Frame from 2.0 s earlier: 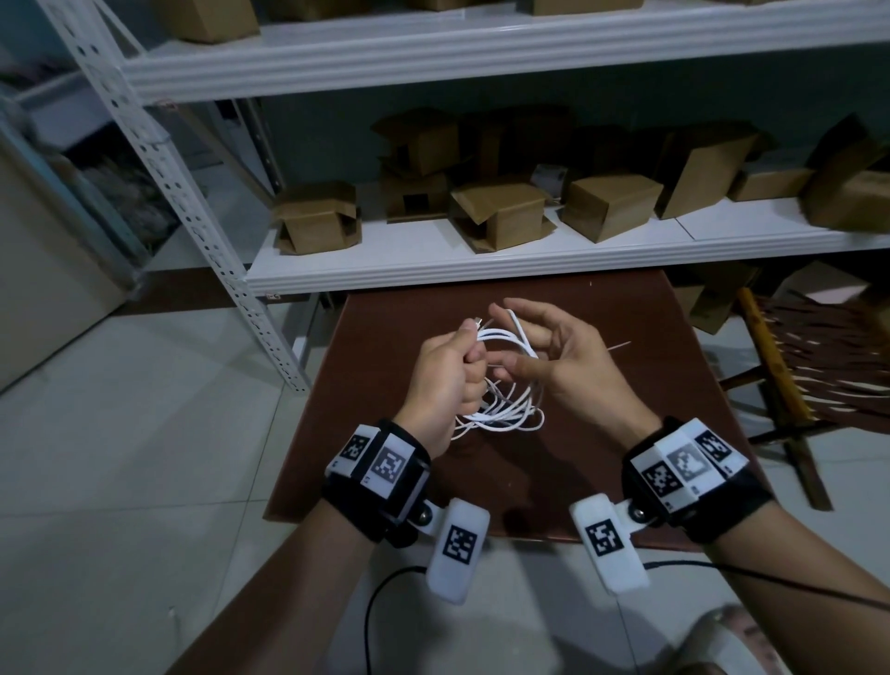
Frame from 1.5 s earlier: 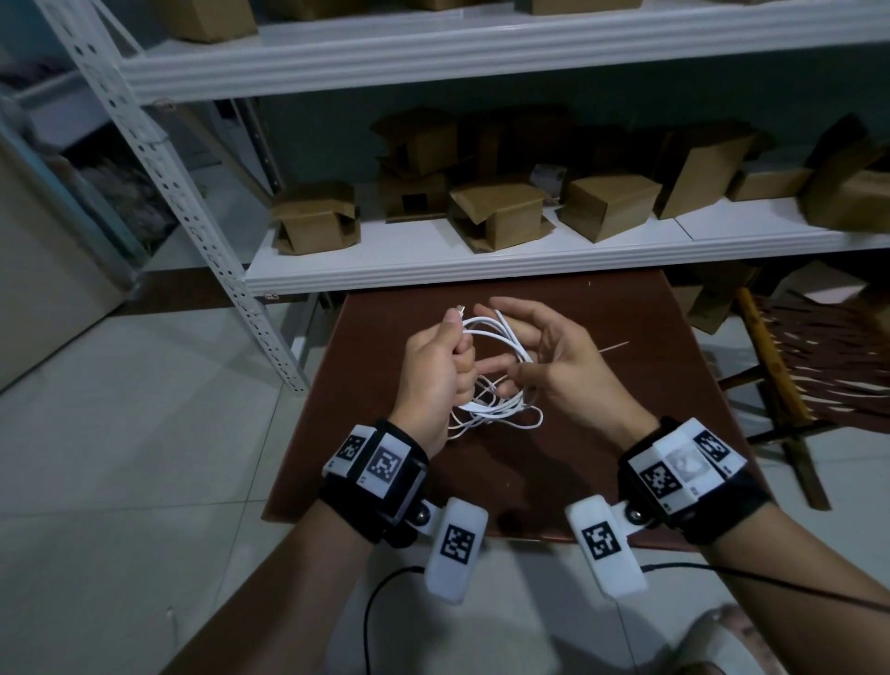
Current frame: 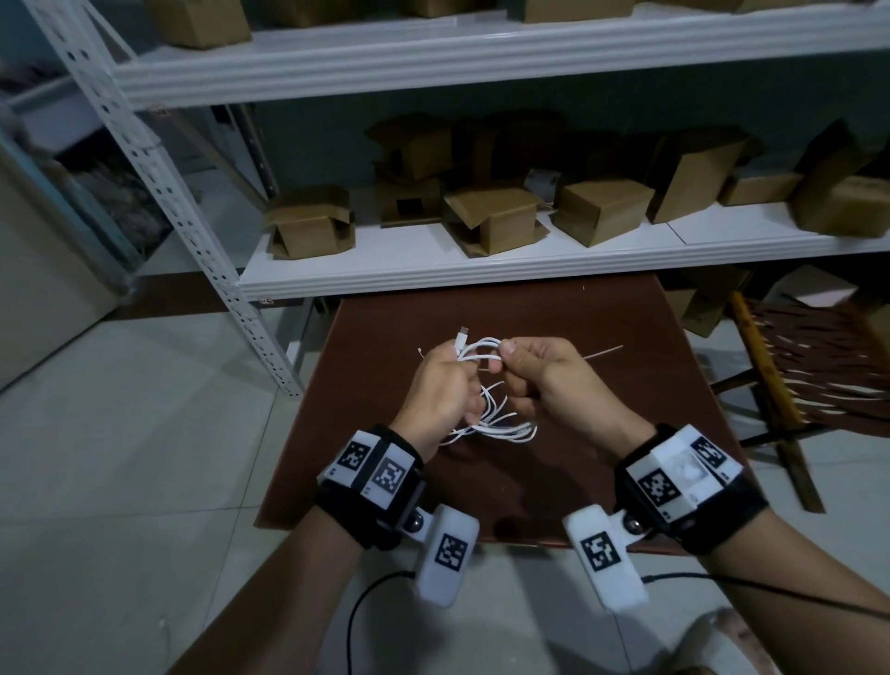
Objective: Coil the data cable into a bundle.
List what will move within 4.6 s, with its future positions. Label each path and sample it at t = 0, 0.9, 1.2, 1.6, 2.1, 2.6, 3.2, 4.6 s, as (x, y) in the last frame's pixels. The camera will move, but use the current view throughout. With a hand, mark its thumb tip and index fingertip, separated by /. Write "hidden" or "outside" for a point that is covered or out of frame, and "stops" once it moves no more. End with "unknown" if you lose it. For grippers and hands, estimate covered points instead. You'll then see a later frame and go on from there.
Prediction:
white data cable: (489, 392) (486, 412) (485, 412) (492, 403) (491, 400) (494, 407) (460, 356) (477, 360)
left hand: (470, 369)/(490, 369) (476, 361)/(489, 380) (469, 370)/(476, 377) (482, 359)/(496, 370) (476, 337)/(479, 361) (463, 331)/(478, 368) (387, 306)/(414, 332) (413, 301)/(425, 336)
right hand: (504, 344)/(495, 370) (496, 354)/(497, 384) (494, 352)/(496, 384) (509, 336)/(506, 367) (513, 331)/(507, 360) (510, 331)/(498, 361) (500, 330)/(489, 363) (552, 323)/(550, 285)

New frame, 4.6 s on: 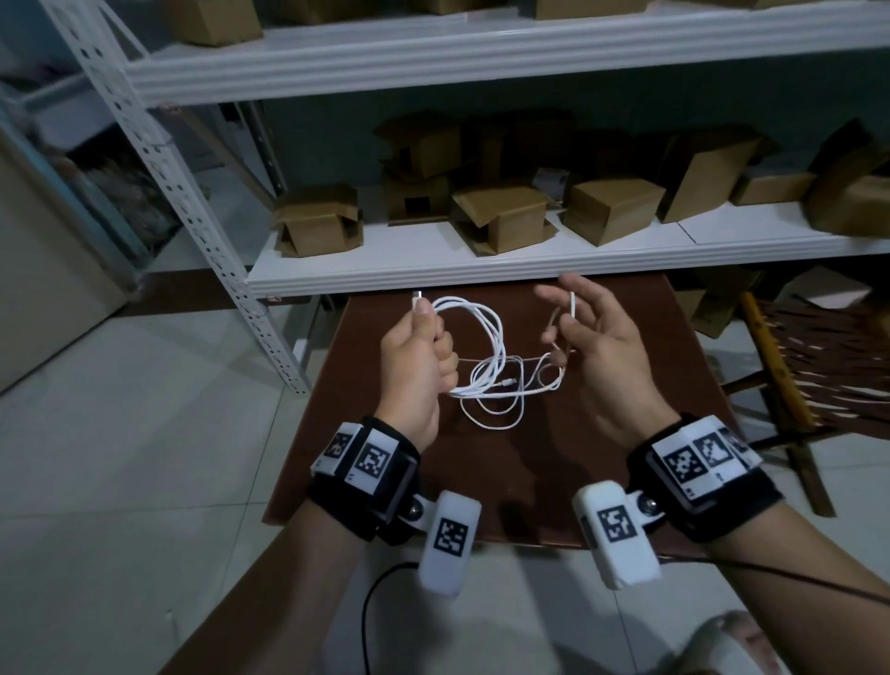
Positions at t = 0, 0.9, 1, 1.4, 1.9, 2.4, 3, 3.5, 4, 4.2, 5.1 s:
white data cable: (487, 359) (512, 388) (512, 391) (511, 390) (515, 385) (509, 381) (505, 388) (500, 389) (500, 391) (501, 391) (499, 403)
left hand: (423, 299)/(435, 334) (485, 326)/(483, 362) (484, 328)/(482, 361) (485, 329)/(483, 365) (482, 326)/(478, 362) (466, 319)/(468, 353) (494, 350)/(498, 365) (473, 351)/(472, 365) (472, 354)/(454, 321) (485, 347)/(484, 355) (469, 362)/(471, 294)
right hand: (563, 322)/(561, 284) (514, 342)/(512, 298) (507, 356)/(503, 305) (520, 371)/(500, 310) (522, 342)/(514, 330) (522, 339)/(493, 326) (519, 340)/(522, 369) (508, 344)/(513, 375) (511, 343)/(516, 374) (516, 339)/(521, 369) (516, 343)/(522, 370)

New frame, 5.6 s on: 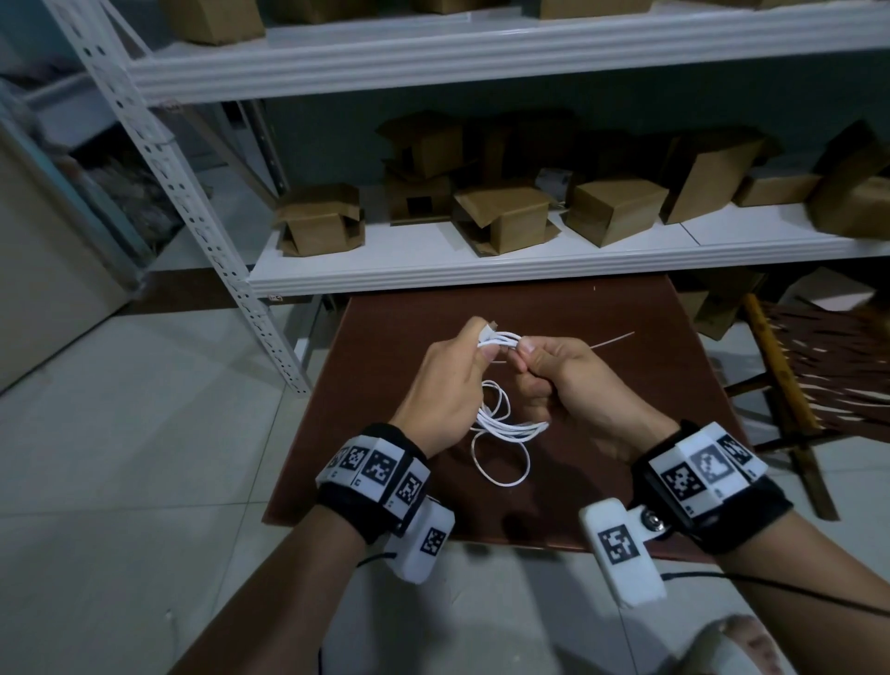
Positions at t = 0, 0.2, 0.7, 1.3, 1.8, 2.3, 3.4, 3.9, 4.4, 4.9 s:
white data cable: (501, 406) (504, 401) (502, 403) (500, 389) (469, 361) (469, 352) (506, 393) (505, 388) (501, 374) (502, 373)
left hand: (490, 341)/(492, 350) (491, 334)/(496, 356) (485, 333)/(489, 355) (455, 324)/(462, 354) (403, 315)/(421, 339) (398, 312)/(417, 335) (480, 342)/(481, 373) (475, 333)/(473, 366) (478, 327)/(482, 346) (484, 325)/(487, 362)
right hand: (520, 342)/(525, 371) (519, 339)/(524, 369) (518, 337)/(523, 366) (519, 327)/(496, 356) (513, 336)/(493, 346) (545, 329)/(542, 311) (514, 352)/(501, 314) (510, 345)/(498, 363) (511, 339)/(537, 357) (513, 339)/(541, 356)

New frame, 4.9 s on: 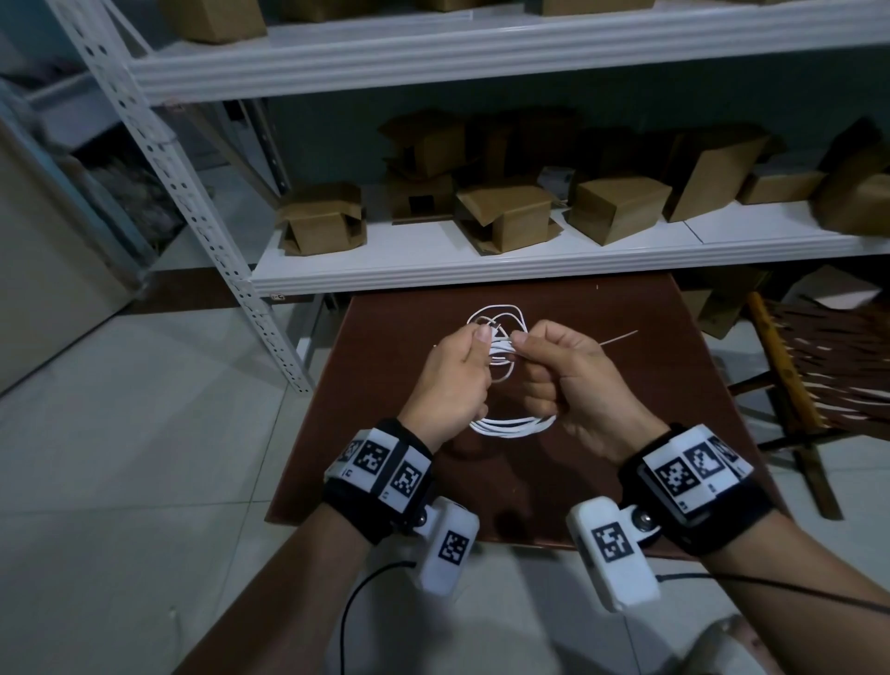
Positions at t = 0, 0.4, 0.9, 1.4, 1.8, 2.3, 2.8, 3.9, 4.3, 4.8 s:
white data cable: (505, 372) (502, 370) (506, 372) (510, 374) (512, 364) (490, 345) (481, 349) (502, 375) stops
left hand: (487, 323)/(489, 361) (486, 334)/(487, 376) (485, 320)/(492, 360) (490, 319)/(497, 359) (474, 308)/(483, 341) (432, 303)/(449, 332) (424, 300)/(437, 339) (481, 319)/(484, 353) (480, 320)/(479, 354) (472, 317)/(472, 347)
right hand: (516, 338)/(544, 355) (509, 347)/(538, 365) (517, 331)/(540, 350) (522, 327)/(548, 348) (533, 310)/(499, 341) (534, 333)/(498, 347) (544, 322)/(538, 326) (521, 334)/(498, 336) (536, 343)/(501, 345) (537, 337)/(502, 329)

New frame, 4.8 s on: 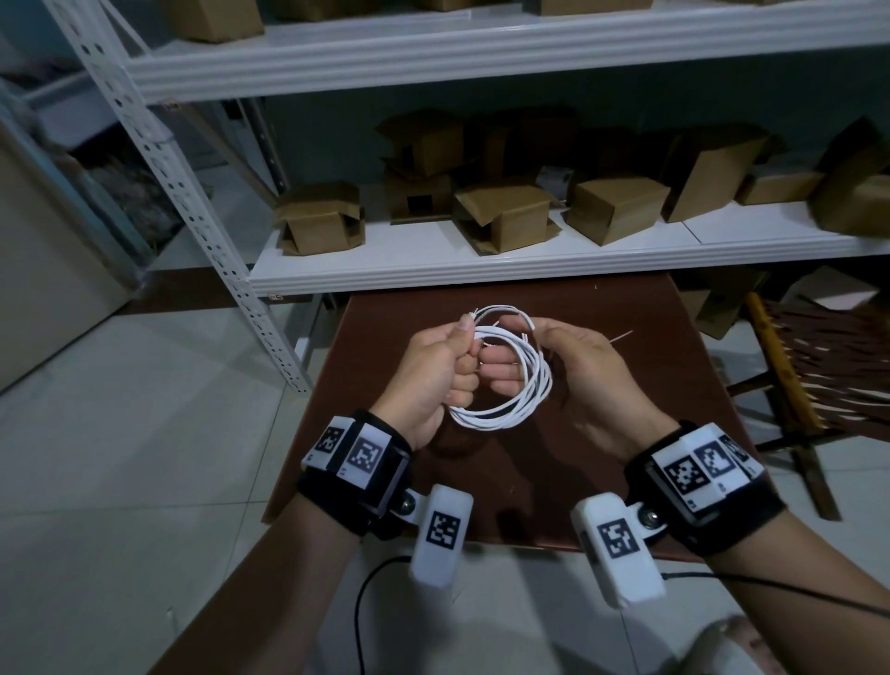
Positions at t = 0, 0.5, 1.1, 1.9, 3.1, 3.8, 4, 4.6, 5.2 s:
white data cable: (503, 374) (502, 377) (501, 380) (498, 375) (481, 354) (452, 342) (457, 346) (419, 330) (462, 344)
left hand: (470, 317)/(470, 347) (480, 321)/(480, 355) (495, 331)/(501, 339) (488, 325)/(501, 355) (424, 303)/(434, 336) (384, 302)/(402, 331) (387, 299)/(405, 331) (351, 305)/(372, 326) (396, 295)/(408, 328)
right hand: (534, 338)/(500, 329) (526, 346)/(498, 347) (506, 342)/(518, 379) (510, 333)/(515, 371) (534, 330)/(519, 361) (548, 319)/(547, 312) (541, 328)/(542, 309) (504, 362)/(510, 314) (542, 323)/(555, 276)

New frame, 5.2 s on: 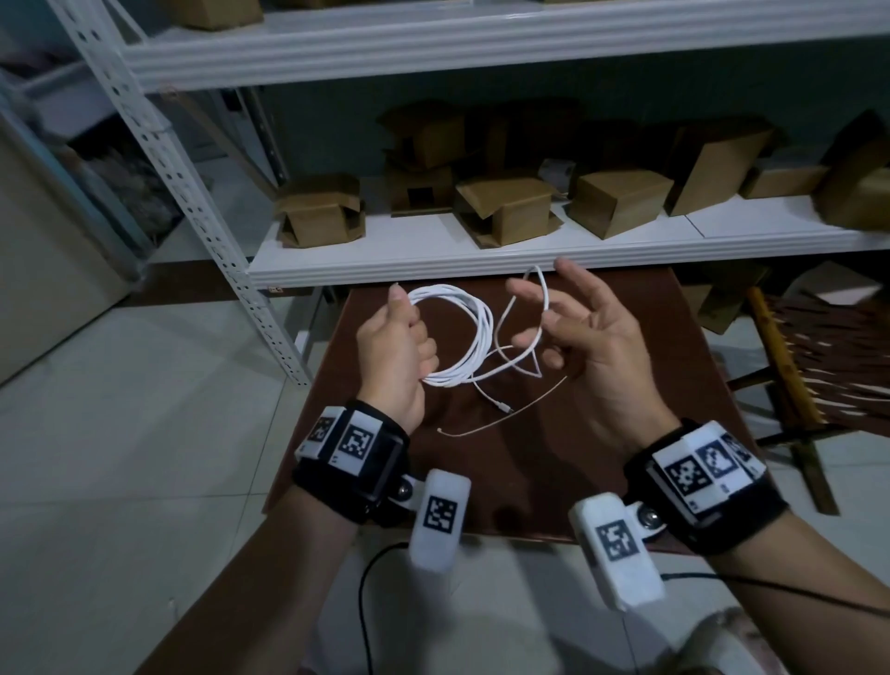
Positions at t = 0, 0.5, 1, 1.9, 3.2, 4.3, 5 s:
white data cable: (462, 337) (505, 374) (503, 378) (496, 388) (503, 377) (503, 377) (467, 339)
left hand: (396, 287)/(408, 320) (483, 308)/(474, 343) (481, 313)/(473, 348) (487, 318)/(481, 357) (479, 324)/(483, 348) (478, 311)/(498, 355) (403, 296)/(418, 331)
right hand: (543, 316)/(556, 268) (528, 324)/(526, 280) (526, 339)/(524, 304) (504, 354)/(489, 327) (506, 342)/(501, 330) (519, 333)/(515, 320) (495, 350)/(472, 373)

